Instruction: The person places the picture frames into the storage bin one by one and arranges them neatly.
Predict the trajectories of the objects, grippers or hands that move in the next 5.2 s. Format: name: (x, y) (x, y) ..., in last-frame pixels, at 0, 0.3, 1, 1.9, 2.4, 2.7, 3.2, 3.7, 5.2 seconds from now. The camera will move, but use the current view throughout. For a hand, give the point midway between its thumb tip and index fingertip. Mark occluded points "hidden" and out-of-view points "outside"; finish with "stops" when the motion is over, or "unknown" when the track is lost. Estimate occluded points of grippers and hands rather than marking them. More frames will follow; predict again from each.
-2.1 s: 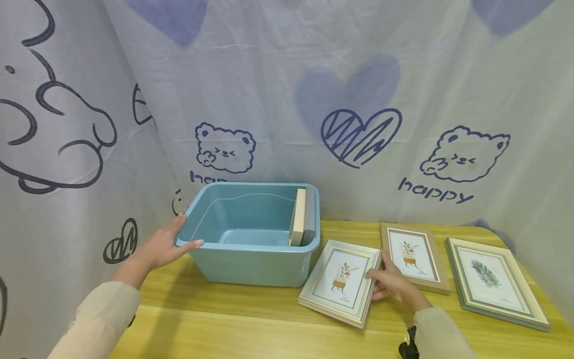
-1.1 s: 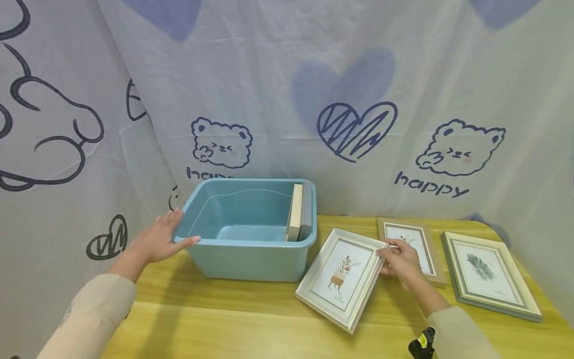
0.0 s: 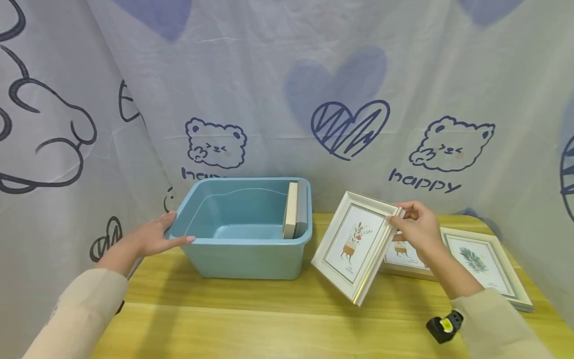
white picture frame with gold trim: (356, 246) (361, 238) (367, 212) (360, 194) (352, 178) (338, 176) (313, 173) (296, 172) (279, 198)
right hand: (384, 211) (388, 204) (396, 183) (388, 167) (383, 155) (368, 152) (344, 149) (321, 146) (276, 192)

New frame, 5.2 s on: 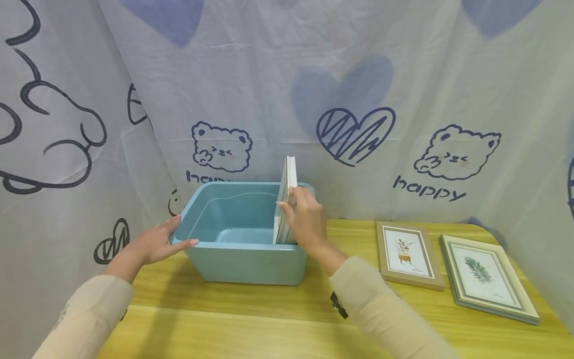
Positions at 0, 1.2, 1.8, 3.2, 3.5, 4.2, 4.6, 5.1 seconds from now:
white picture frame with gold trim: (285, 202) (285, 208) (283, 209) (284, 215) stops
right hand: (282, 196) (278, 218) (277, 224) (311, 206) (325, 214) (343, 246) (355, 261) (372, 268)

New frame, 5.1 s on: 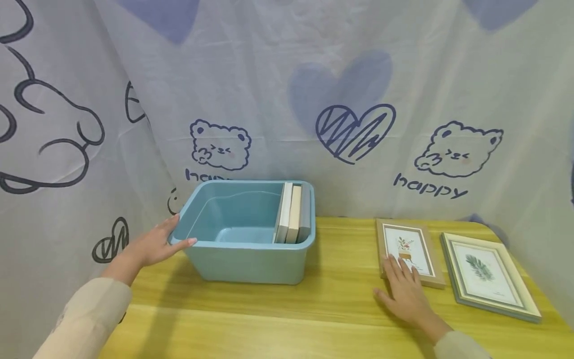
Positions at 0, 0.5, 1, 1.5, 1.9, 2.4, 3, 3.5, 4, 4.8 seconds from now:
brown wooden picture frame: (409, 252) (409, 252) (409, 251) (402, 254) (396, 257) (390, 260) (381, 263) (374, 265) (371, 267) (370, 268)
right hand: (372, 267) (380, 271) (378, 274) (370, 277) (363, 278) (356, 281) (346, 283) (337, 286) (331, 288) (327, 286)

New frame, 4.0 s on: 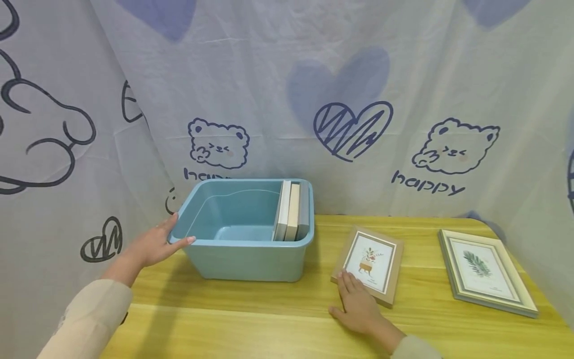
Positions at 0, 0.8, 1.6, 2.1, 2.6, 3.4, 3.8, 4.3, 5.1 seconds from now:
brown wooden picture frame: (369, 264) (368, 265) (370, 265) (367, 267) (367, 267) (366, 273) stops
right hand: (330, 285) (325, 283) (334, 261) (368, 228) (390, 233) (390, 249) (390, 258) (394, 257) (396, 245)

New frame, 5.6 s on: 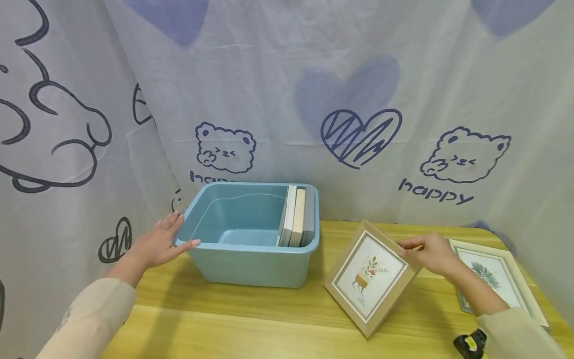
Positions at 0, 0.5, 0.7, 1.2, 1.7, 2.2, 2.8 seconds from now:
brown wooden picture frame: (372, 277) (371, 268) (372, 266) (379, 250) (384, 230) (385, 204) hidden
right hand: (390, 244) (384, 236) (383, 233) (388, 215) (397, 196) (400, 167) unknown

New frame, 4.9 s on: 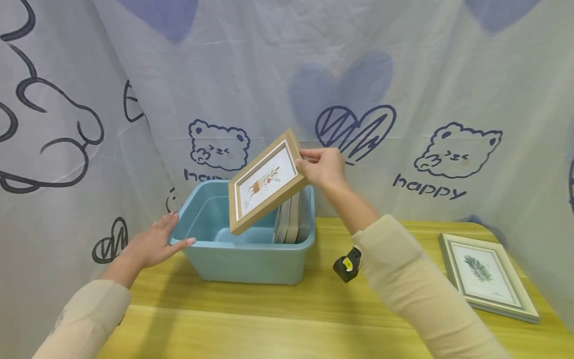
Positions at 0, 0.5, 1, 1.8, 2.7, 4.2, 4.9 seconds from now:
brown wooden picture frame: (266, 182) (268, 194) (268, 206) (267, 214) (269, 208) (260, 202) (275, 203)
right hand: (296, 159) (294, 172) (288, 184) (276, 206) (267, 207) (256, 208) (269, 216)

